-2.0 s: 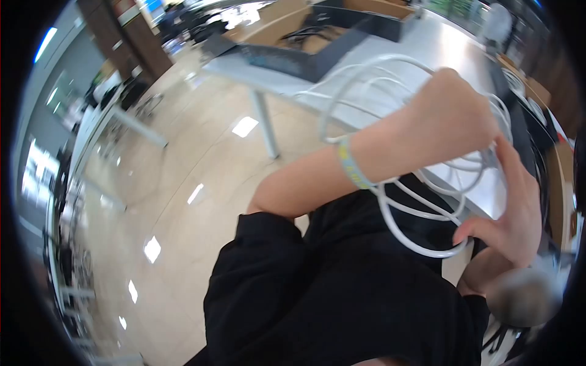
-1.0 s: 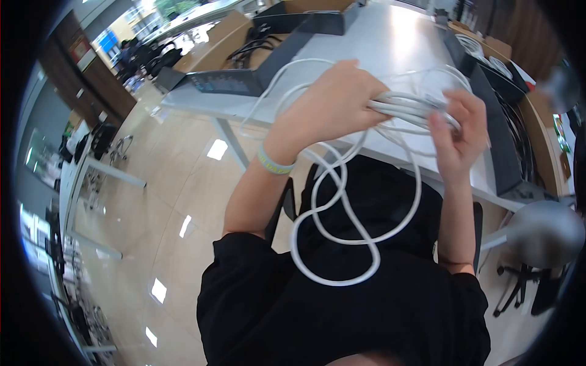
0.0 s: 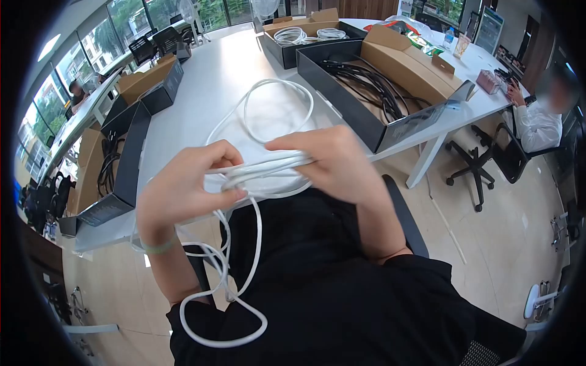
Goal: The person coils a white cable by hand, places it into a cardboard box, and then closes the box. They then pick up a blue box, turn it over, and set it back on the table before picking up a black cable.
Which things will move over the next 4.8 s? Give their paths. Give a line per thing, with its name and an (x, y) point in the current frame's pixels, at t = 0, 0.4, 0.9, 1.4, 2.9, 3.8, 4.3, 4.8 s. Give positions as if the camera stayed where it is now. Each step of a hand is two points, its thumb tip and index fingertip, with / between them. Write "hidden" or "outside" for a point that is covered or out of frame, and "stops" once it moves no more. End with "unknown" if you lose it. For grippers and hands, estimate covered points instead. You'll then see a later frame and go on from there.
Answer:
white cable: (266, 169) (260, 157) (298, 142) (291, 156) (279, 130) (259, 124) (283, 109) (301, 112)
left hand: (243, 183)/(237, 164) (226, 263)/(285, 208) (237, 187)/(268, 142) (232, 197)/(271, 154) (212, 149)/(224, 136) (204, 145)/(231, 91) (221, 122)/(278, 102) (258, 128)/(298, 139)
right hand: (291, 166)/(272, 146) (315, 161)/(308, 143) (304, 163)/(295, 169) (306, 190)/(283, 163) (319, 174)/(305, 162) (340, 137)/(324, 126) (365, 127)/(348, 113) (381, 117)/(369, 112)

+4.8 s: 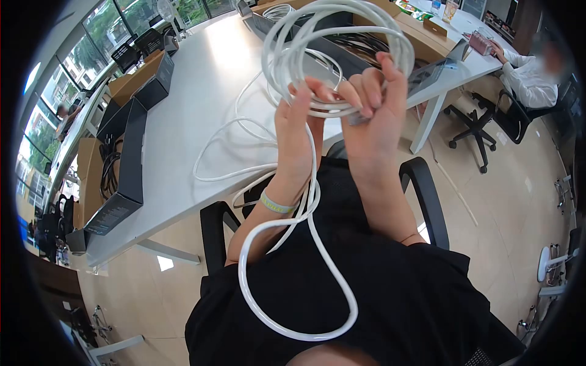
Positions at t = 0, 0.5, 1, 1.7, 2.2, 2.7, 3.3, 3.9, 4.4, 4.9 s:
white cable: (316, 64) (267, 73) (257, 96) (284, 87) (304, 115) (173, 124) (120, 195) (268, 155) (275, 177) (207, 195)
left hand: (274, 84)/(315, 93) (233, 84)/(244, 72) (233, 119)/(206, 129) (282, 101)/(244, 97) (297, 161)/(283, 149) (157, 144)/(169, 155) (79, 243)/(95, 233) (239, 180)/(238, 170) (250, 137)/(223, 150) (148, 141)/(144, 137)
right hand: (393, 64)/(382, 60) (304, 99)/(279, 110) (262, 128)/(235, 136) (257, 134)/(247, 155) (281, 120)/(262, 152) (290, 196)/(236, 177) (338, 99)/(329, 101) (297, 57)/(284, 57) (270, 73)/(263, 75) (233, 150)/(231, 143)

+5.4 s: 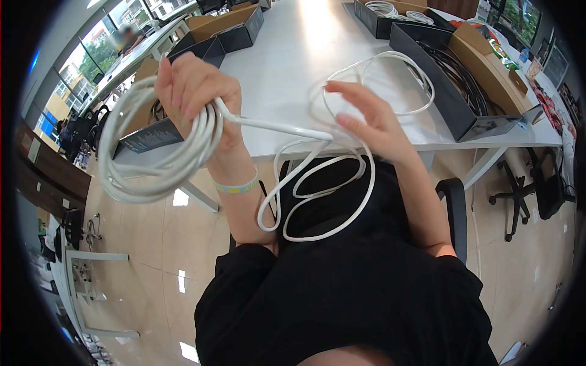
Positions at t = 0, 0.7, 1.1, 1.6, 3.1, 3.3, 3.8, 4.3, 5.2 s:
white cable: (188, 156) (266, 59) (253, 97) (352, 187) (224, 257) (223, 263) (239, 246) (208, 236) (238, 164)
left hand: (158, 63)/(170, 88) (220, 12)/(208, 39) (231, 63)/(236, 58) (385, 137)/(377, 116) (149, 205)/(180, 197) (142, 217)/(163, 210) (136, 271)/(146, 218) (118, 257)/(123, 248) (212, 125)/(199, 134)
right hand: (338, 118)/(333, 87) (303, 247)/(278, 202) (389, 175)/(407, 153) (343, 177)/(359, 75) (290, 246)/(271, 207) (292, 272)/(263, 235) (292, 238)/(282, 221) (283, 250)/(262, 223) (352, 268)/(336, 234)

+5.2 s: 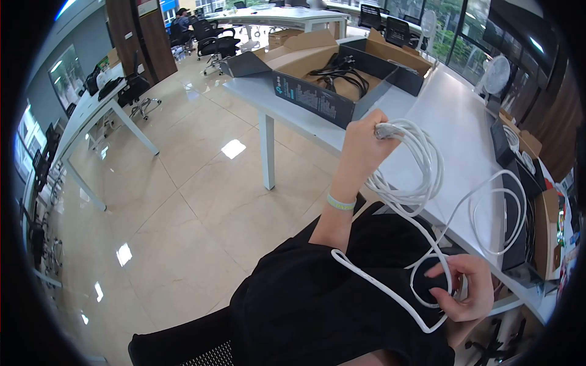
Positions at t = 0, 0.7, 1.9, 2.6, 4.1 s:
white cable: (417, 178) (462, 212) (472, 219) (453, 189) (511, 143)
left hand: (398, 135)/(385, 132) (458, 183)/(447, 174) (428, 204)/(459, 207) (393, 184)/(402, 165) (545, 186)/(550, 184)
right hand: (436, 292)/(454, 260) (485, 257)/(495, 244) (478, 240)/(493, 220) (545, 280)/(546, 253) (495, 293)/(508, 278)

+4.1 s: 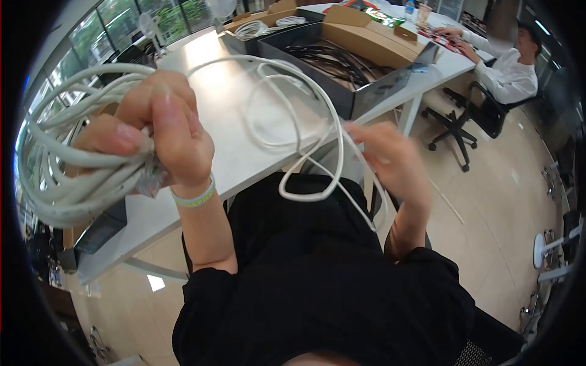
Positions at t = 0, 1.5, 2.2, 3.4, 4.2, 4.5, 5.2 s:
white cable: (92, 156) (217, 73) (212, 137) (193, 191) (113, 239) (154, 228) (192, 220)
left hand: (157, 94)/(118, 115) (273, 142)/(250, 121) (237, 210)/(216, 193) (239, 222)/(238, 196) (83, 286)/(90, 278) (112, 272)/(122, 263) (145, 215)/(156, 210)
right hand: (363, 159)/(355, 134) (392, 140)/(426, 113) (372, 199)/(357, 125) (231, 255)/(218, 142) (341, 119)/(334, 108) (356, 108)/(350, 101) (251, 281)/(228, 276)

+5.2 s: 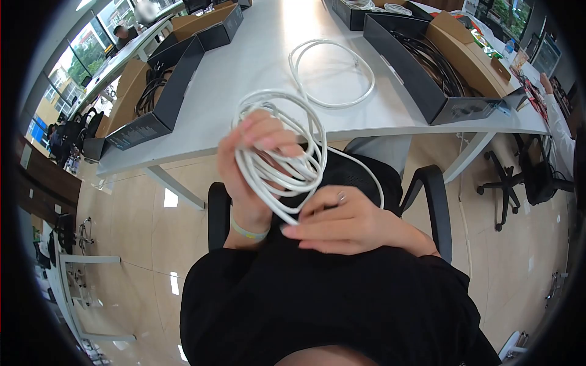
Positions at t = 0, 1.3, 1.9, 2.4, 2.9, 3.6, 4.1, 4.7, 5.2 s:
white cable: (284, 156) (328, 174) (340, 181) (341, 195) (295, 170) (358, 215) (371, 200) (348, 208) (356, 172)
left hand: (230, 129)/(246, 129) (269, 231)/(314, 242) (296, 230)/(298, 223) (288, 216)/(346, 254) (235, 266)/(244, 254) (273, 219)/(280, 235) (335, 206)/(335, 189) (341, 178)/(335, 162) (342, 162)/(348, 143)
right hand: (308, 241)/(294, 228) (367, 171)/(349, 123) (350, 174)/(365, 107) (336, 171)/(340, 156) (376, 225)/(347, 152) (374, 140)/(367, 135) (394, 181)/(363, 166) (366, 186)/(358, 137) (365, 183)/(376, 139)

